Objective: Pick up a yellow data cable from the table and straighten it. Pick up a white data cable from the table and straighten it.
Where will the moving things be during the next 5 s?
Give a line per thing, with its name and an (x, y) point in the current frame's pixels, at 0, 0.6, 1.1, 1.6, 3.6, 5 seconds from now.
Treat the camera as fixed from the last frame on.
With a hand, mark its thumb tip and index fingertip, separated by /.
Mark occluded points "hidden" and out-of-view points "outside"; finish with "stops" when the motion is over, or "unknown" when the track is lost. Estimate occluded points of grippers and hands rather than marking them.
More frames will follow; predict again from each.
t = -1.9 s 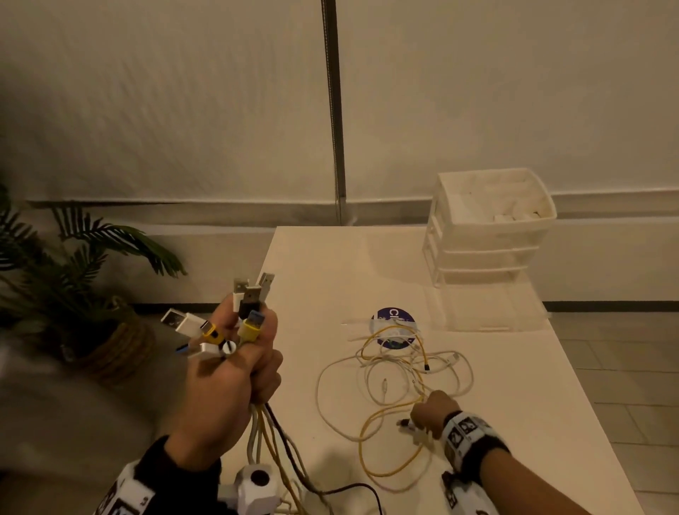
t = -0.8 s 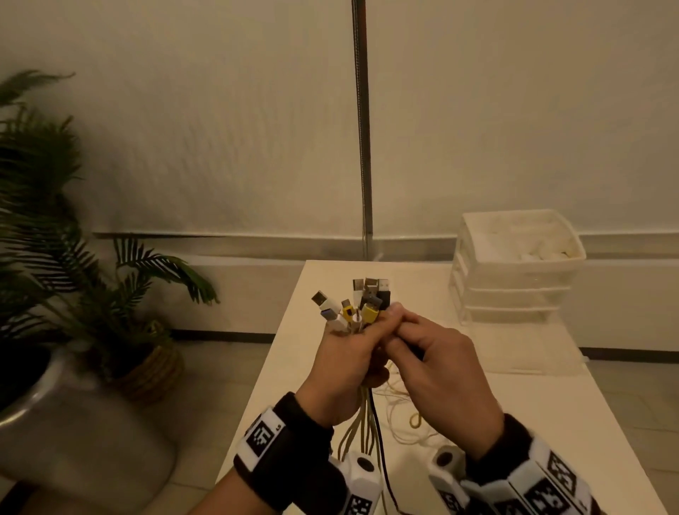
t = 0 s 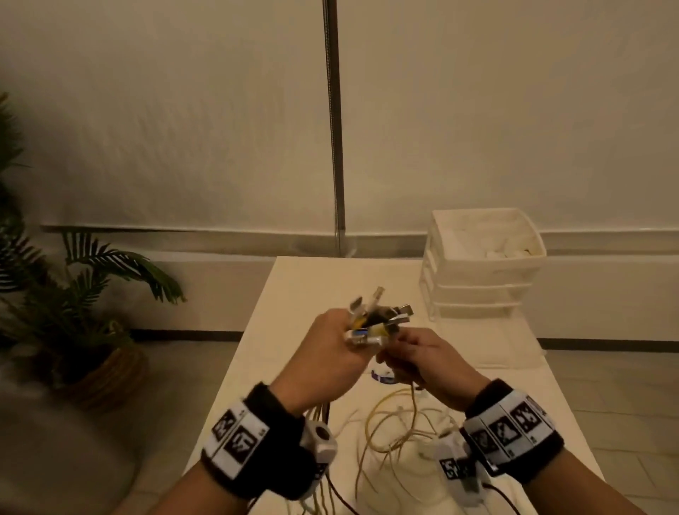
bundle of data cables: (321, 412) (314, 336) (320, 377) (333, 398) hidden (381, 433)
yellow data cable: (401, 398) (387, 317) (395, 305) (393, 418) hidden hidden
white data cable: hidden hidden hidden hidden (458, 475) (444, 351)
left hand: (394, 333)/(398, 345) (325, 237)/(329, 253) (363, 286)/(362, 285) (371, 314)/(374, 332) unknown
right hand: (381, 340)/(383, 366) (400, 342)/(397, 362) (413, 333)/(409, 355) (404, 335)/(394, 355) unknown

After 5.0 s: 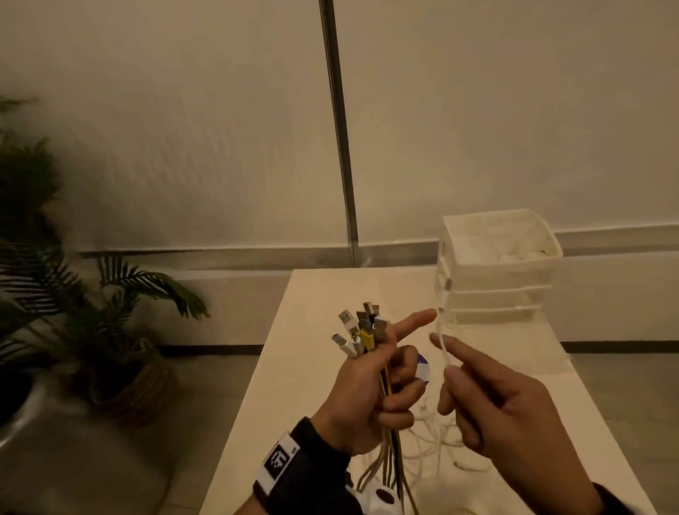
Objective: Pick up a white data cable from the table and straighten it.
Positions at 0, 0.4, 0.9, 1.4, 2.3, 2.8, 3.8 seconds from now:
bundle of data cables: (389, 437) (382, 446) (319, 387) (397, 370) (328, 408) (292, 417) (334, 423)
yellow data cable: hidden hidden (388, 478) (417, 481) (450, 487) (385, 474) (434, 440)
white data cable: (445, 356) (404, 370) (393, 413) (400, 449) (401, 345) (404, 358) (427, 374)
left hand: (398, 323)/(433, 315) (397, 330)/(425, 308) (274, 281)/(289, 318) (389, 376)/(406, 414) (357, 318)/(358, 333) (316, 322)/(322, 326) (376, 355)/(390, 343)
right hand: (447, 373)/(435, 337) (405, 386)/(387, 356) (418, 430)/(397, 428) (410, 365)/(411, 394) (426, 365)/(424, 386) (448, 366)/(454, 398) (443, 361)/(443, 386)

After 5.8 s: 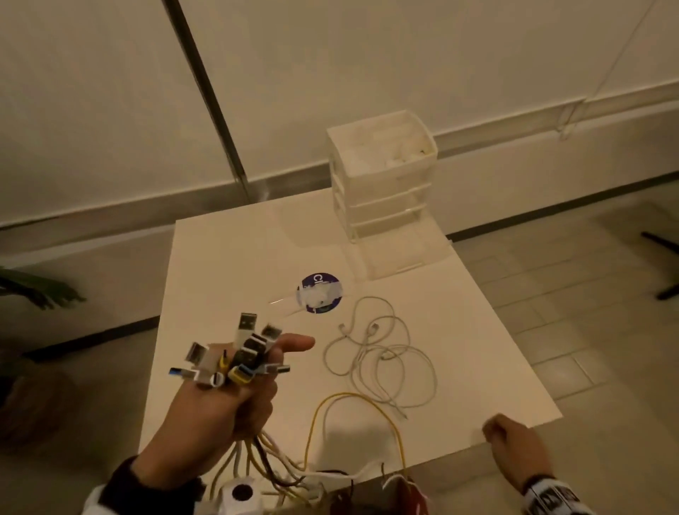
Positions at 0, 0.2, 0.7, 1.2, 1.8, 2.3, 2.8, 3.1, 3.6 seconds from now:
bundle of data cables: hidden (262, 484) (243, 489) (277, 401) (289, 384) (196, 327) (302, 278) (301, 259) (182, 343)
yellow data cable: hidden (352, 403) (343, 409) (329, 409) (325, 407) (300, 372) (316, 383) (321, 376) (316, 394)
white data cable: (398, 377) (398, 377) (381, 369) (392, 353) (324, 373) (274, 324) (341, 325) (344, 317) (287, 232)

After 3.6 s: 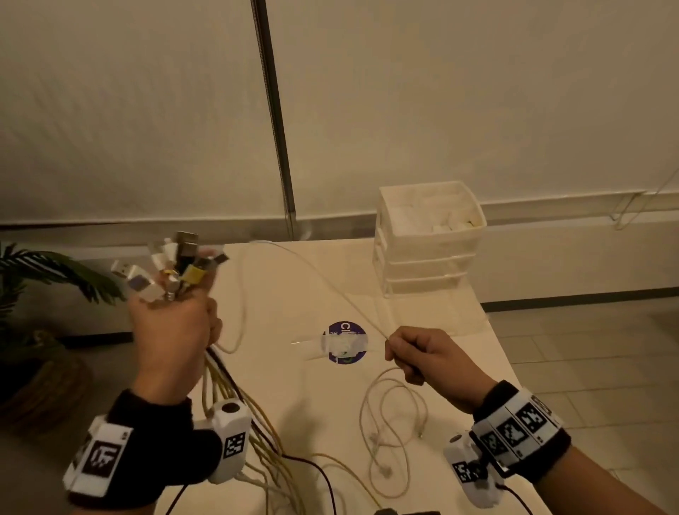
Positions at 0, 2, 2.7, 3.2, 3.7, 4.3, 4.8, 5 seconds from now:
bundle of data cables: (217, 377) hidden hidden hidden (192, 491) outside (278, 494) (275, 480)
yellow data cable: (334, 462) hidden hidden hidden hidden outside (365, 479) (354, 477)
white data cable: (390, 427) (390, 427) (390, 427) (390, 427) (390, 427) (390, 427) (396, 439) (393, 446)

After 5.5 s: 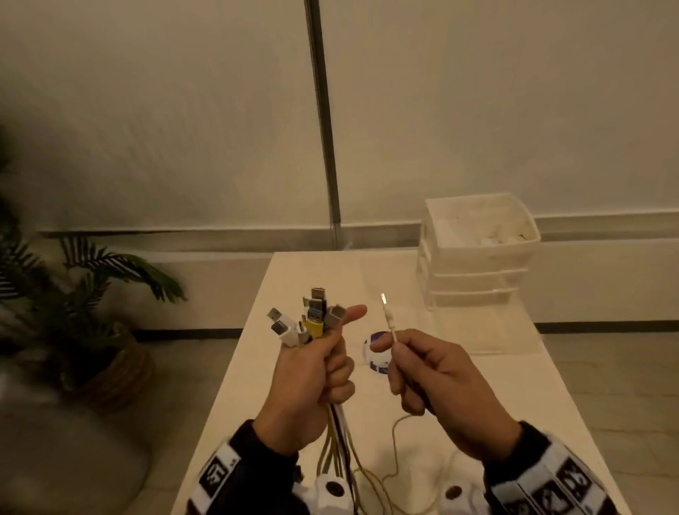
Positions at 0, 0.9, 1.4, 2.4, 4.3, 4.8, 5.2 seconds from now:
bundle of data cables: (335, 425) (247, 369) (328, 440) (338, 431) hidden (255, 438) (194, 427)
yellow data cable: (373, 461) (336, 448) hidden hidden hidden hidden hidden
white data cable: (401, 419) (358, 386) (410, 429) (434, 430) hidden hidden hidden
left hand: (342, 323)/(365, 308) (191, 251)/(201, 277) (389, 355)/(396, 376) (375, 341)/(386, 358) unknown
right hand: (393, 347)/(374, 355) (396, 406)/(406, 439) (402, 345)/(402, 381) (411, 342)/(404, 368) unknown

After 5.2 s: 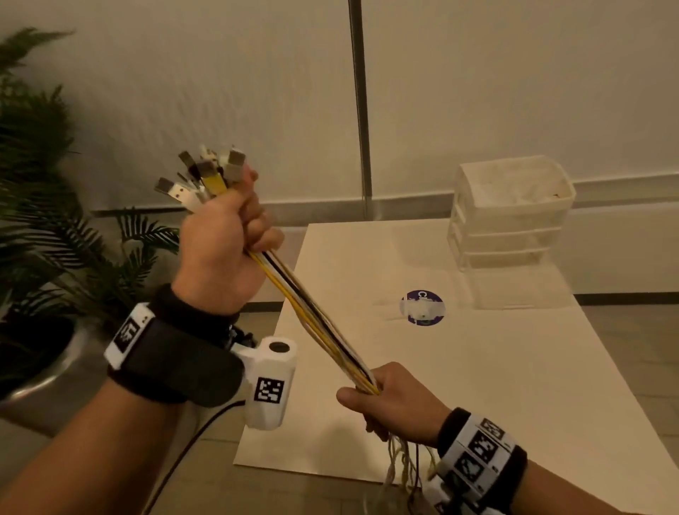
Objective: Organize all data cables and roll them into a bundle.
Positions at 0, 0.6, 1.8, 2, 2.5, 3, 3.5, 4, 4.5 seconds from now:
bundle of data cables: (308, 313) (299, 296) (312, 329) (358, 341) (373, 355) (375, 323) (363, 310) (374, 342) (364, 346)
left hand: (244, 168)/(250, 176) (208, 118)/(204, 134) (203, 228)/(206, 237) (270, 318)/(264, 325) (304, 375)/(306, 376) (292, 354)/(235, 282) (370, 359)/(363, 299) (353, 327)/(331, 334) (319, 315)/(298, 328)
right hand: (341, 397)/(371, 415) (388, 433)/(424, 446) (371, 389)/(414, 395) (394, 371)/(436, 373) (380, 371)/(421, 373) (365, 347)/(406, 349) (351, 334)/(392, 331) (369, 390)/(400, 407) (391, 463)/(431, 485)

